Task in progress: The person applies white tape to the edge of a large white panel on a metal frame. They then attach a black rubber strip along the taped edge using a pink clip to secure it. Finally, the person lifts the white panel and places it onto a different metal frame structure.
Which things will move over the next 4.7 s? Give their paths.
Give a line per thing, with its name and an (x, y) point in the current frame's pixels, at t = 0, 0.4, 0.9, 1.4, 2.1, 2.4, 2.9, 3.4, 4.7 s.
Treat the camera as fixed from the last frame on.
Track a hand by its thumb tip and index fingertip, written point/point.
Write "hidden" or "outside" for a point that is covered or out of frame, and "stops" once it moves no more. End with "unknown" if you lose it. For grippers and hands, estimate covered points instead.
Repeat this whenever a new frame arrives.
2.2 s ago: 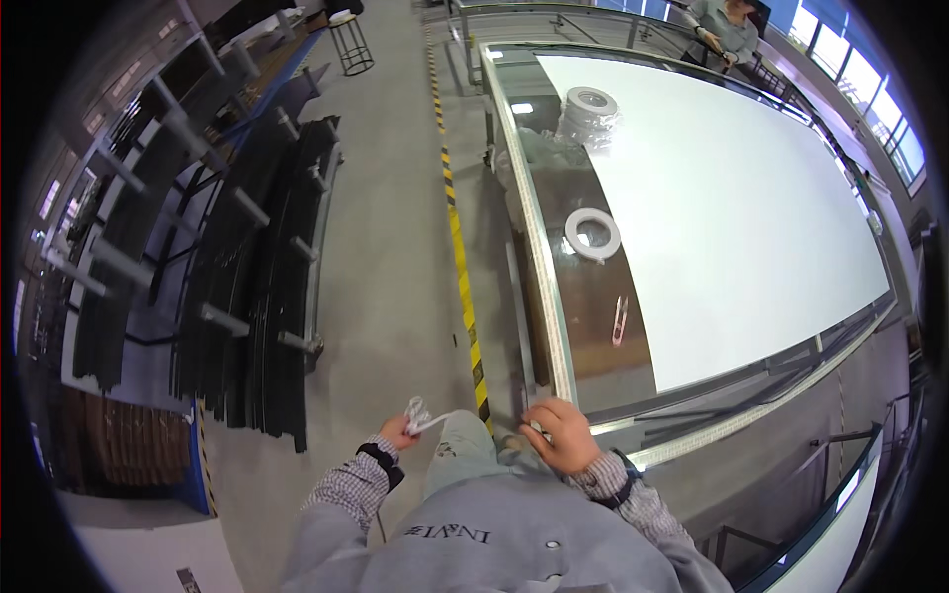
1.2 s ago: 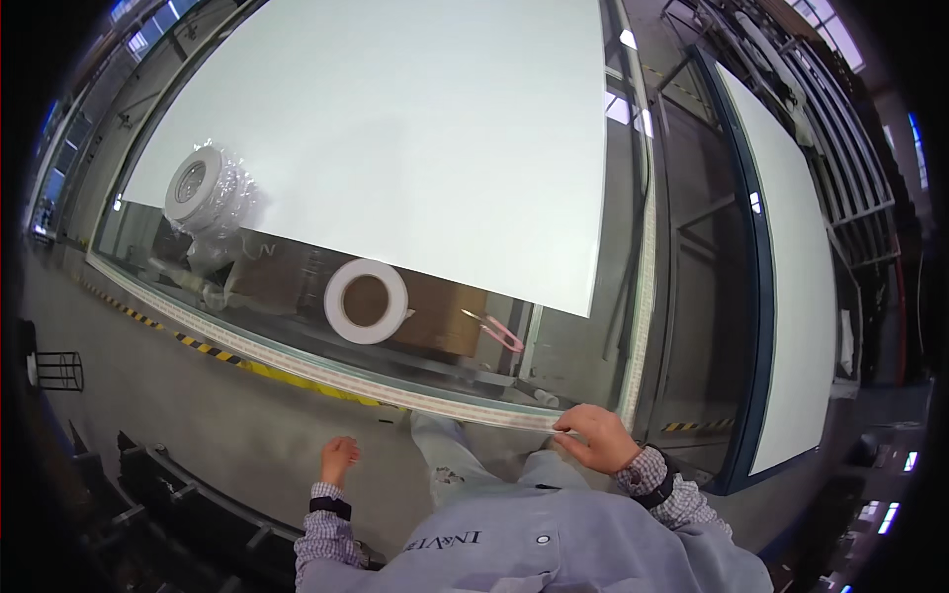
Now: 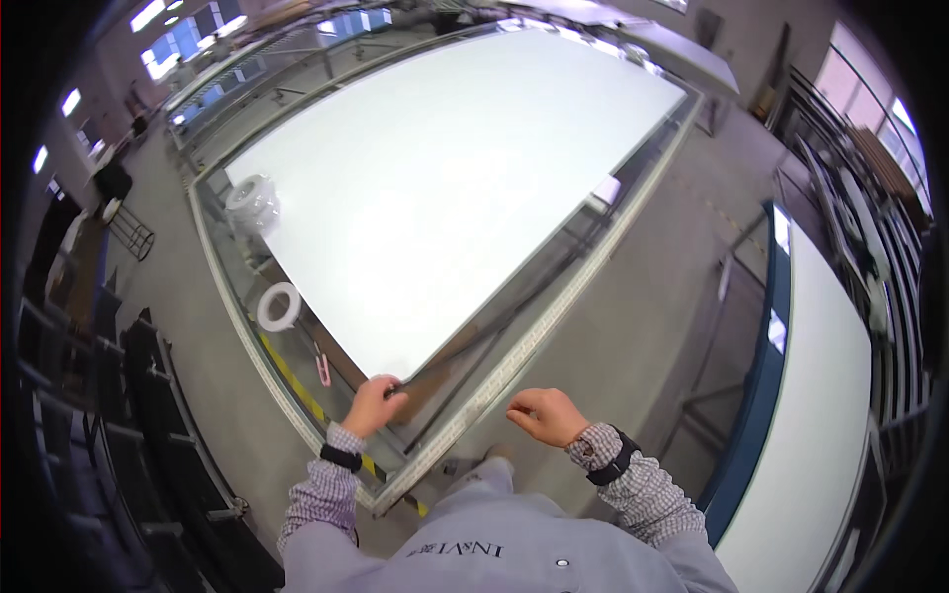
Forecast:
long black rubber strip: (519, 304) (538, 288) (551, 250) (574, 205) (575, 163) (555, 184) (627, 122) (628, 106) (668, 82)
left hand: (402, 394)/(399, 386) (394, 407)/(390, 409) (359, 399)/(356, 391) (478, 296)/(461, 280) (394, 204)/(386, 208) (355, 255)/(347, 254) (627, 114)/(622, 120) (545, 116)/(542, 121) (673, 91)/(668, 87)
right hand: (513, 415)/(516, 413) (547, 293)/(540, 281) (555, 244)/(552, 241) (580, 204)/(577, 205) (627, 156)/(628, 157) (638, 153)/(636, 151) (629, 125)/(629, 127) (670, 98)/(670, 99) (690, 88)/(689, 89)

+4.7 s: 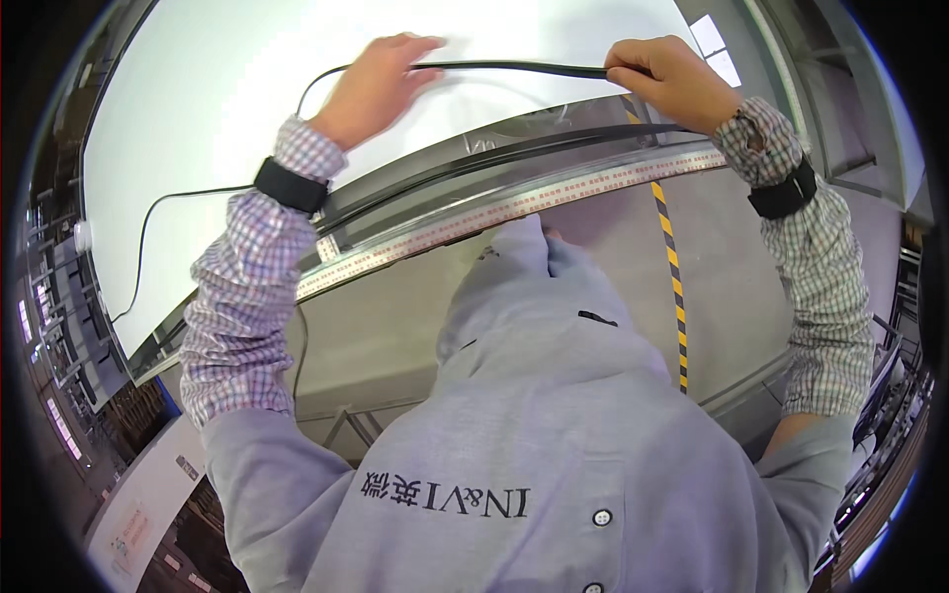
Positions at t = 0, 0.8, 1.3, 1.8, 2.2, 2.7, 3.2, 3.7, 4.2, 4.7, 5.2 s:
long black rubber strip: (319, 80) (380, 127) (427, 105) (431, 103) (429, 106) (424, 109) (403, 116) (395, 124) (379, 130) (357, 146) (333, 169)
left hand: (439, 68)/(442, 43) (644, 97)/(640, 95) (659, 90)/(656, 89) (657, 90)/(655, 89) (659, 92)/(657, 93) (659, 91)/(658, 92) (633, 97)/(630, 94) (634, 95)/(631, 95) (606, 95)/(601, 96) (570, 103)/(566, 102) (469, 129)/(466, 126)
right hand: (613, 72)/(619, 74) (689, 94)/(692, 97) (690, 87)/(691, 88) (686, 90)/(688, 90) (685, 91)/(687, 91) (680, 90)/(677, 85) (673, 89)/(672, 84) (662, 93)/(666, 90) (663, 101)/(661, 96) (639, 103)/(640, 100) (620, 103)/(621, 101)

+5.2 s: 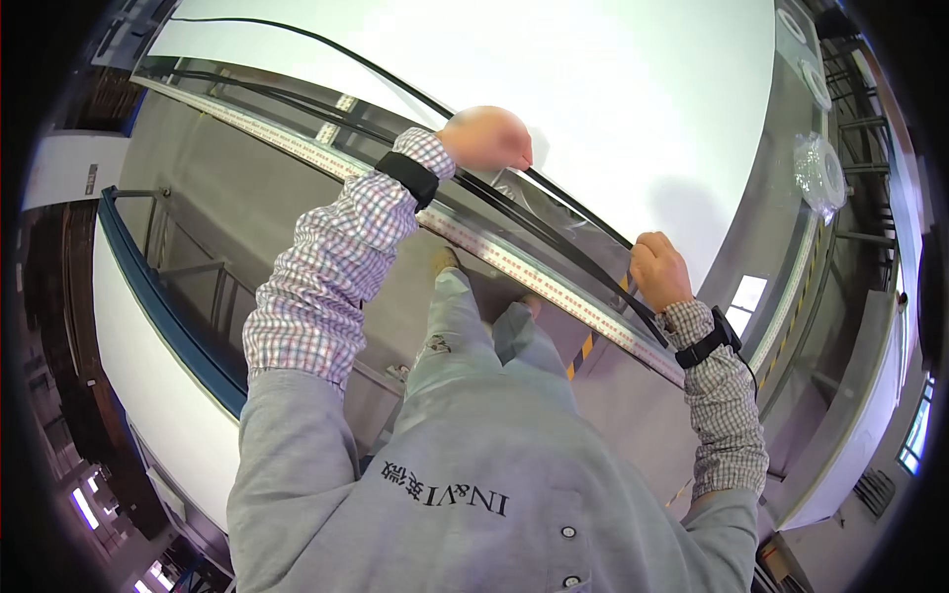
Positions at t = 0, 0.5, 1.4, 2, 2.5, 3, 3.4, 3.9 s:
long black rubber strip: (415, 92) (461, 128) (336, 79) (266, 59) (242, 59) (213, 57) (196, 56) (190, 50)
left hand: (523, 167)/(523, 163) (442, 115)/(443, 112) (296, 60)/(298, 58) (205, 40)/(206, 39) (201, 42)/(202, 40) (169, 46)/(170, 44) stops
right hand: (637, 258)/(639, 257) (550, 196)/(550, 193) (404, 119)/(403, 116) (368, 98)/(364, 95) (282, 71)/(279, 68) (262, 64)/(259, 60) (231, 59)/(228, 57) (208, 51)/(205, 50)

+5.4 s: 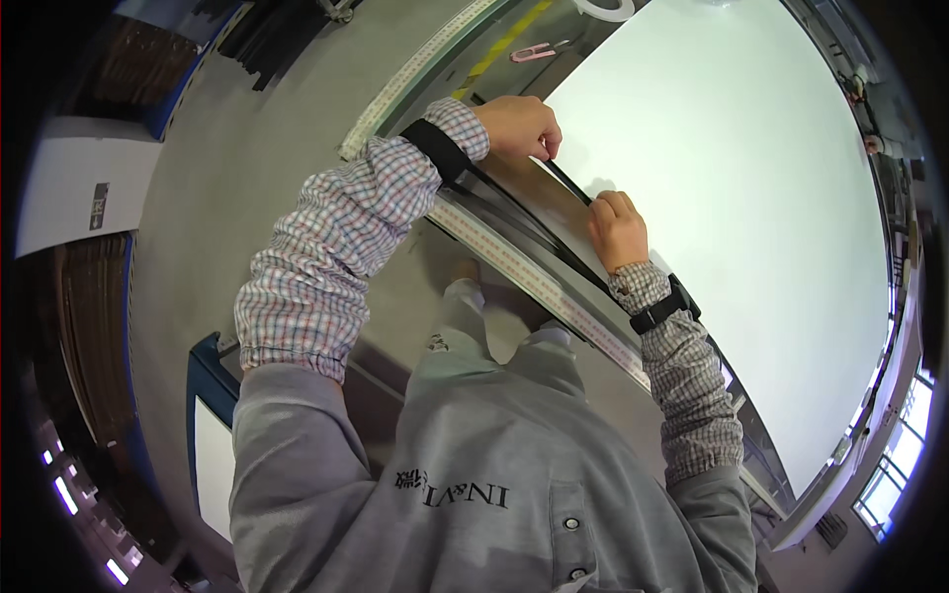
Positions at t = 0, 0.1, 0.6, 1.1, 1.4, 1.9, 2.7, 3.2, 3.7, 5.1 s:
long black rubber strip: (691, 314) (691, 319) (682, 315) (688, 323) (687, 323) (678, 325) (680, 331) (703, 354) (696, 331) (688, 336)
pink thread snips: (537, 52) (537, 52) (537, 52) (537, 52) (537, 52) (537, 52) (537, 52) (548, 55) (571, 141) (501, 147)
left hand: (541, 156)/(544, 155) (532, 149)/(536, 148) (521, 144)/(524, 146) (516, 136)/(514, 137) (513, 137)/(510, 137) (508, 137)/(508, 139) (520, 155)/(511, 148) (535, 168)/(541, 147) (516, 137)/(520, 137) (514, 142)/(515, 146)
right hand: (594, 218)/(596, 208) (581, 205)/(582, 195) (579, 205)/(571, 191) (573, 199)/(565, 185) (571, 200)/(562, 183) (564, 197)/(556, 182) (554, 162)/(550, 150) (534, 79)/(545, 85) (559, 140)/(532, 158) (533, 167)/(504, 165)

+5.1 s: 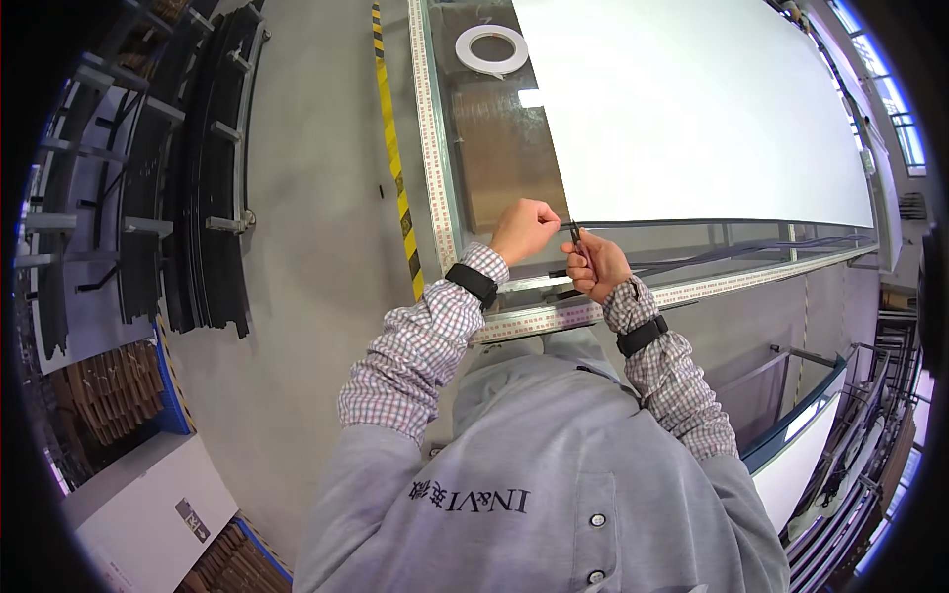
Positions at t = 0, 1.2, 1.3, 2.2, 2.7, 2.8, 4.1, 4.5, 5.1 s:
long black rubber strip: (727, 222) (682, 181) stops
pink thread snips: (580, 248) (525, 228) (517, 214) stops
short black rubber piece: hidden (501, 190) (465, 179) (740, 350) (761, 379) (768, 384) (822, 273) hidden hidden
left hand: (555, 225)/(555, 225) (486, 190)/(489, 189) (457, 181)/(463, 179) (735, 348)/(737, 338) (774, 362)/(771, 363) (800, 359)/(797, 365) (809, 292)/(801, 300) (823, 310)/(816, 317) (829, 318)/(823, 322)
right hand: (581, 230)/(567, 248) (525, 236)/(530, 234) (517, 229)/(526, 218) (744, 360)/(738, 358) (764, 381)/(761, 380) (770, 389)/(768, 387) (824, 274)/(821, 272) (829, 262)/(825, 260) (854, 223)/(858, 217)

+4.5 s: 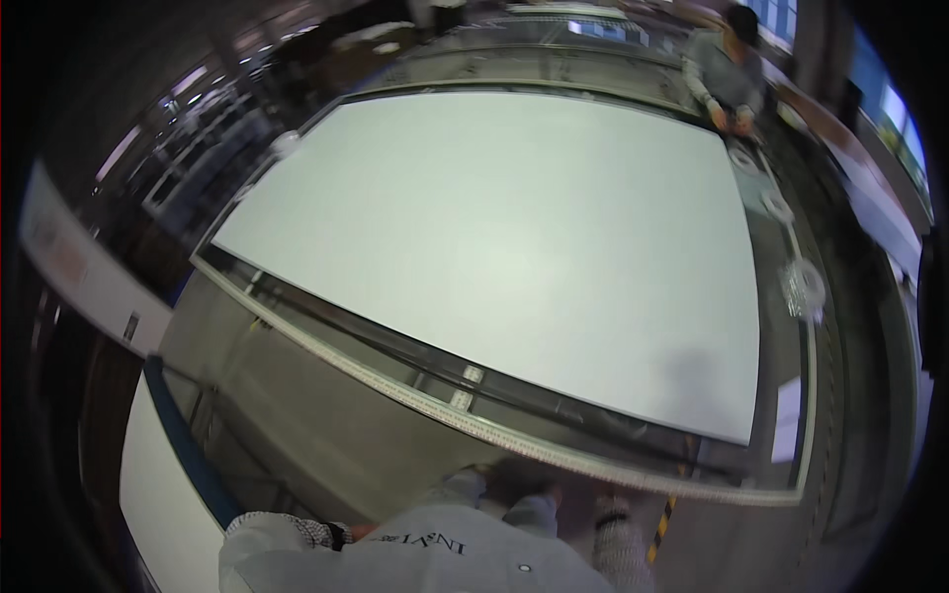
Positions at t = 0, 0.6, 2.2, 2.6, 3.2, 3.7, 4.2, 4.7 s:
left hand: (400, 499)/(405, 511) (443, 544)/(454, 553) (106, 438)/(88, 430) (99, 366)/(87, 363) (106, 297)/(100, 289) (139, 254)/(141, 249) (173, 242)/(174, 240) (226, 252)/(226, 250)
right hand: (582, 491)/(581, 487) (700, 425)/(716, 411) (235, 377)/(239, 374) (218, 338)/(222, 335) (219, 257)/(220, 257) (230, 248)/(230, 247) stops

